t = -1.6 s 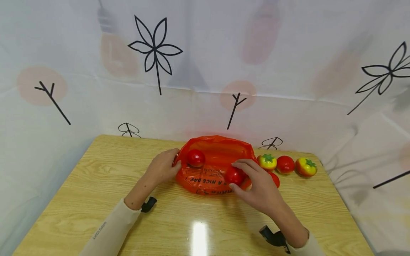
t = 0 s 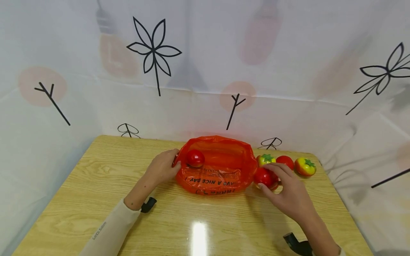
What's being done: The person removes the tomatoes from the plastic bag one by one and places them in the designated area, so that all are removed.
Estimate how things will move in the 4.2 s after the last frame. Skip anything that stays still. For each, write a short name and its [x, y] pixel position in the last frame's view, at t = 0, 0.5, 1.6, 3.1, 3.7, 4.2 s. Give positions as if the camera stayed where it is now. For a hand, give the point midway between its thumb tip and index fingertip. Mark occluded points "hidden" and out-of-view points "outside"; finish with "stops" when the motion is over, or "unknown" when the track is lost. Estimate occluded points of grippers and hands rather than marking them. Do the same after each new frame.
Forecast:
red tomato: [263, 177] [271, 176] [287, 175] [289, 181] stops
right hand: [268, 178] [276, 177] [291, 173] [295, 180] [295, 180] [292, 175]

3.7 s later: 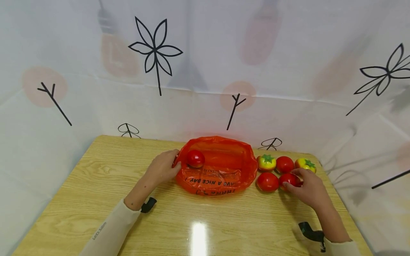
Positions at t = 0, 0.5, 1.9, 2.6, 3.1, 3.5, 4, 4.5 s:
right hand: [295, 181] [292, 175] [256, 163] [239, 161] [231, 161] [225, 160] [217, 159] [209, 159]

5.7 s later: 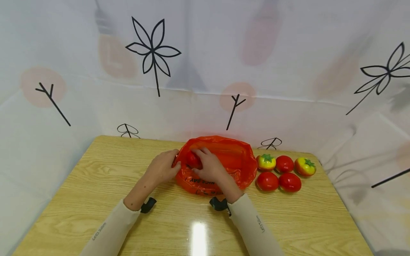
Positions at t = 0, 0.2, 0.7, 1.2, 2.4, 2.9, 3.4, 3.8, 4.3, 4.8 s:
red tomato: [194, 159] [194, 161] [195, 163] [198, 163] [209, 164] [215, 165] [221, 166] [227, 167] [235, 168] [243, 169]
right hand: [197, 160] [196, 161] [197, 162] [200, 163] [210, 166] [217, 167] [223, 168] [229, 169] [236, 171] [246, 170]

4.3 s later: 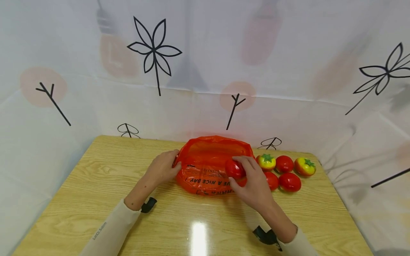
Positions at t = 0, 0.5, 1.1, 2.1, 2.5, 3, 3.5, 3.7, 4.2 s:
red tomato: [235, 168] [243, 169] [254, 170] [275, 172] [284, 170] [296, 170] [305, 171] [308, 172] [312, 176]
right hand: [236, 170] [246, 170] [256, 171] [279, 172] [288, 170] [302, 169] [312, 171] [314, 172] [319, 175]

